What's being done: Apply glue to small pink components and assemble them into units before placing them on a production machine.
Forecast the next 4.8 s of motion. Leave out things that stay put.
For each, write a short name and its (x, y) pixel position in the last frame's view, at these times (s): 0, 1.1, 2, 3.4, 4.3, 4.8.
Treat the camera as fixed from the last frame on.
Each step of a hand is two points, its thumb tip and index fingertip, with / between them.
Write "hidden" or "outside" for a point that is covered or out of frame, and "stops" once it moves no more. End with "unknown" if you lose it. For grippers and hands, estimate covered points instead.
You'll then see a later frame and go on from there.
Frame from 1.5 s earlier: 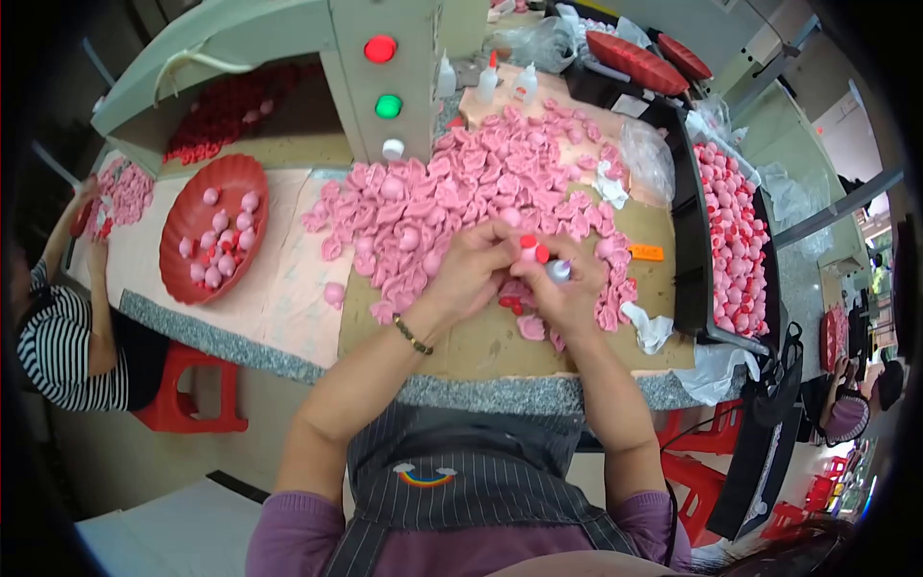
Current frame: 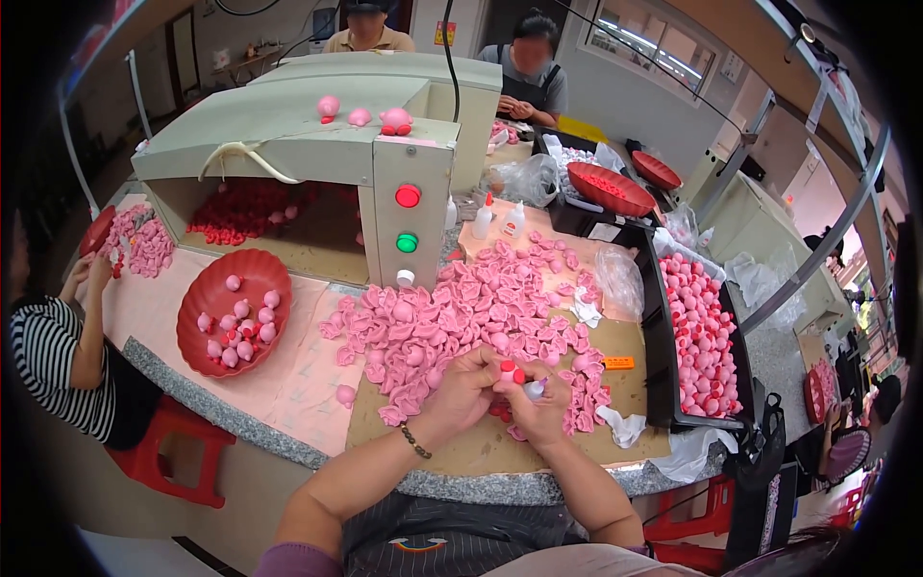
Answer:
right hand: (501, 382)/(513, 364) (507, 380)/(512, 361) (498, 387)/(527, 383) (504, 374)/(511, 382) (497, 374)/(507, 387) (494, 373)/(508, 391)

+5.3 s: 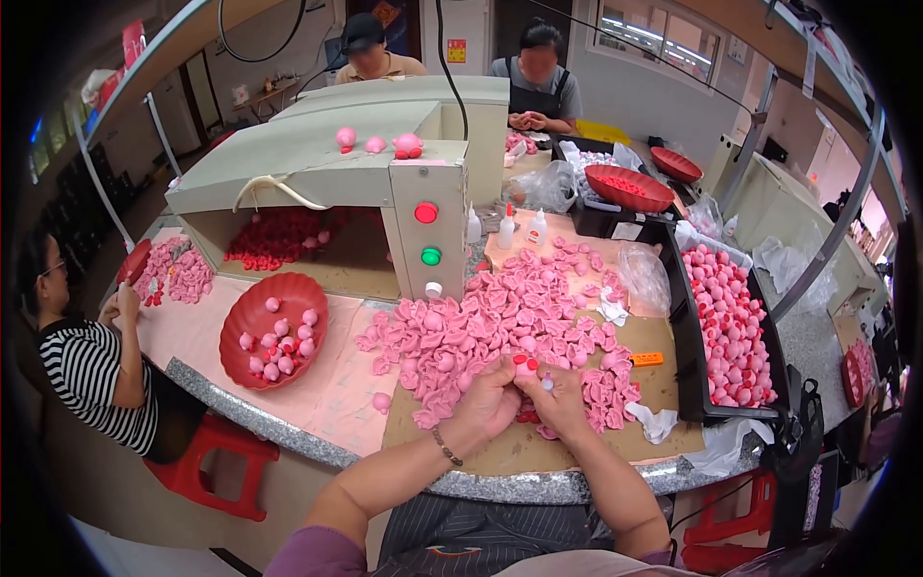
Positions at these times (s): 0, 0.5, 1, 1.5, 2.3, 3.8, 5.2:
pink round toy with red feet: (525, 366) (525, 373) (528, 362) (535, 366) (548, 362) (544, 369) (499, 387)
small glue bottle with purple tip: (547, 384) (547, 390) (551, 381) (556, 386) (572, 375) (566, 384) (546, 396)
left hand: (514, 362)/(522, 358) (511, 367)/(523, 361) (515, 353)/(523, 355) (517, 356)/(526, 362) (534, 361)/(545, 345) (528, 367)/(537, 360) (492, 388)/(497, 373)
right hand: (520, 377)/(534, 392) (521, 381)/(538, 399) (523, 374)/(535, 388) (528, 377)/(538, 391) (538, 371)/(546, 357) (528, 387)/(545, 351) (516, 394)/(509, 363)

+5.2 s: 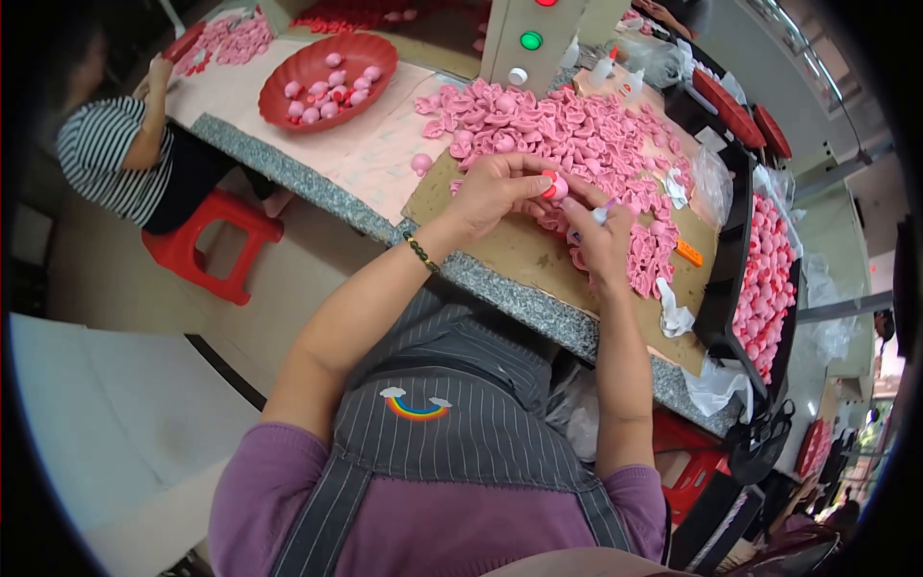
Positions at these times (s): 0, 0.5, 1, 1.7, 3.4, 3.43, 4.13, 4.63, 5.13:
pink round toy with red feet: (554, 186) (610, 177) (604, 192) (601, 195) (660, 192) (662, 191) (667, 182) (666, 168) (661, 162)
small glue bottle with purple tip: (596, 218) (644, 209) (639, 217) (638, 216) (681, 224) (682, 222) (689, 216) (689, 200) (686, 195)
left hand: (548, 181)/(556, 172) (599, 172)/(607, 168) (598, 186)/(604, 184) (597, 188)/(601, 188) (644, 185)/(644, 177) (648, 184)/(648, 176) (665, 182)/(665, 174) (662, 167)/(663, 160) (653, 160)/(655, 155)
right hand: (567, 201)/(571, 169) (619, 188)/(619, 176) (612, 198)/(609, 190) (611, 200)/(606, 194) (667, 192)/(666, 189) (668, 191)/(666, 188) (671, 180)/(671, 180) (666, 163)/(669, 166) (667, 157)/(667, 161)

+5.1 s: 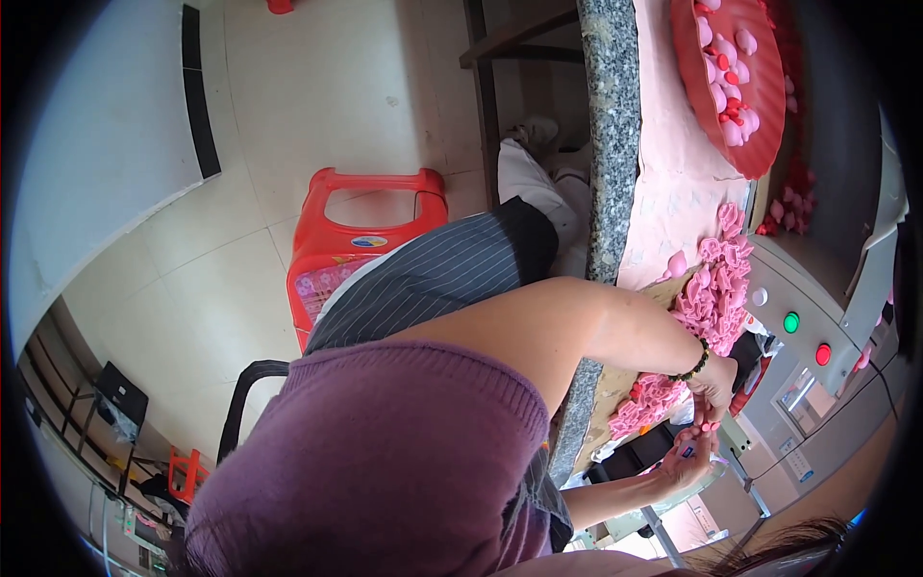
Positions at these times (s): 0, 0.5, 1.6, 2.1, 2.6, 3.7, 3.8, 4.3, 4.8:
pink round toy with red feet: (708, 426) (701, 420) (676, 386) stops
small glue bottle with purple tip: (691, 450) (685, 444) (667, 409) stops
left hand: (709, 427)/(712, 419) (701, 420)/(705, 409) (680, 388)/(681, 386) (677, 384)/(680, 382) (675, 386)/(679, 384) (674, 378)/(676, 376) stops
right hand: (712, 429)/(709, 424) (702, 423)/(702, 416) (672, 389)/(676, 379) (669, 386)/(673, 377) stops

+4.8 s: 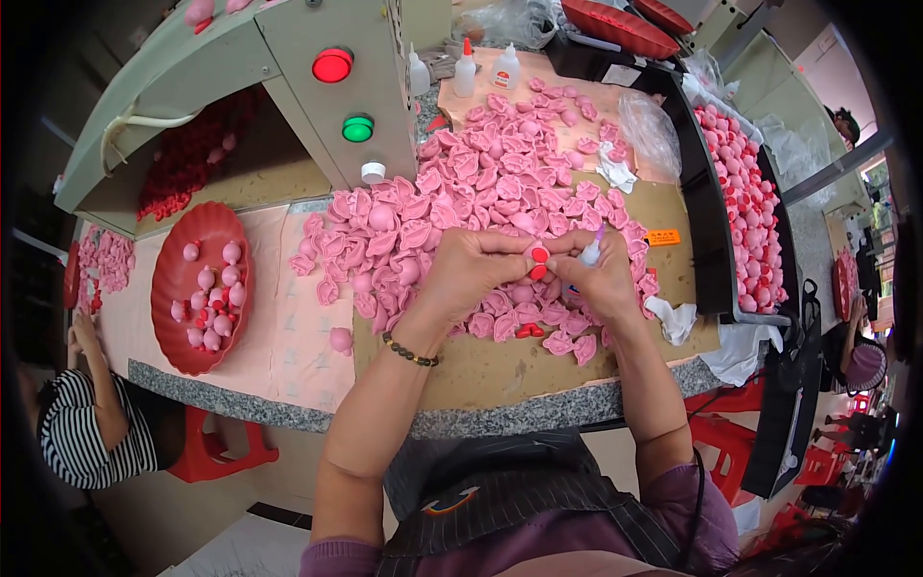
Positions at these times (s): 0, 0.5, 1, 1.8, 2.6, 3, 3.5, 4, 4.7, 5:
pink round toy with red feet: (538, 260) (538, 256) (538, 258) (555, 255) (472, 332) (315, 303) (199, 275) (189, 289) (193, 310) (196, 313)
small glue bottle with purple tip: (589, 252) (589, 252) (588, 255) (607, 251) (532, 308) (499, 388) (500, 382) stops
left hand: (530, 262)/(536, 247) (529, 260)/(535, 246) (530, 262)/(536, 246) (540, 260)/(548, 247) (473, 341)/(471, 316) (191, 295)/(190, 284) (216, 268)/(208, 256) (218, 273)/(208, 251) (223, 290)/(215, 270) (222, 290)/(215, 273)

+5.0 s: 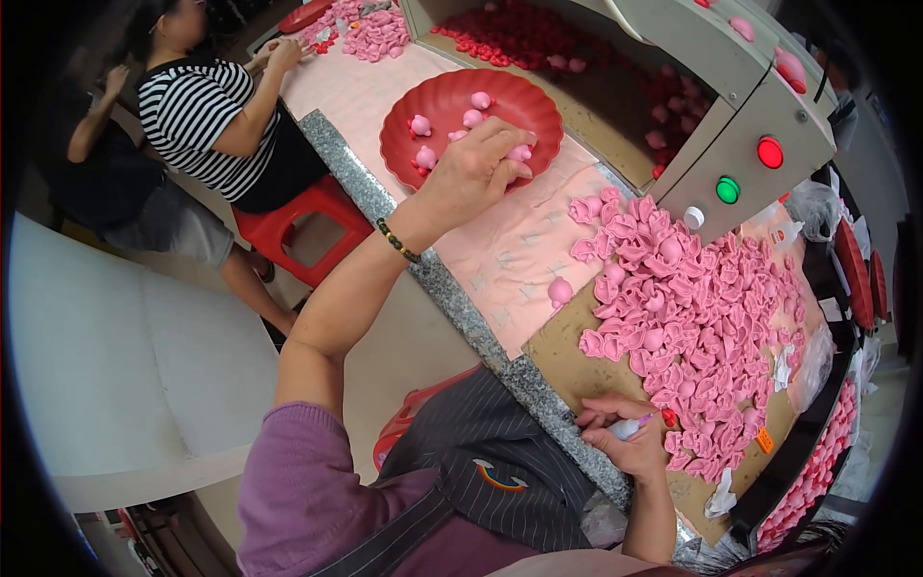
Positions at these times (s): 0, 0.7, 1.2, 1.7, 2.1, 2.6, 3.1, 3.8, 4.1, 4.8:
pink round toy with red feet: (518, 153) (509, 154) (508, 157) (490, 173) (485, 183) stops
small glue bottle with purple tip: (625, 428) (624, 429) (625, 428) (626, 428) (628, 426) (638, 416) (667, 413) (653, 418) (651, 418) (667, 402)
pink round toy: (480, 101) (480, 101) (480, 101) (480, 101) (492, 104) (527, 158) (634, 365) (629, 391) (572, 235) hidden
left hand: (517, 158)/(530, 143) (512, 166)/(524, 135) (503, 163)/(513, 158) (492, 152)/(496, 142) (486, 105)/(498, 99) (521, 155)/(537, 139) (625, 368)/(640, 354) (623, 390)/(628, 375) (573, 250)/(572, 224) unknown
right hand: (582, 437)/(586, 403) (583, 437)/(586, 403) (583, 437)/(587, 403) (584, 435)/(588, 403) (588, 431)/(589, 402) (601, 415)/(604, 389) (623, 405)/(665, 362) (612, 406)/(640, 373) (617, 404)/(631, 378) (633, 385)/(640, 367)

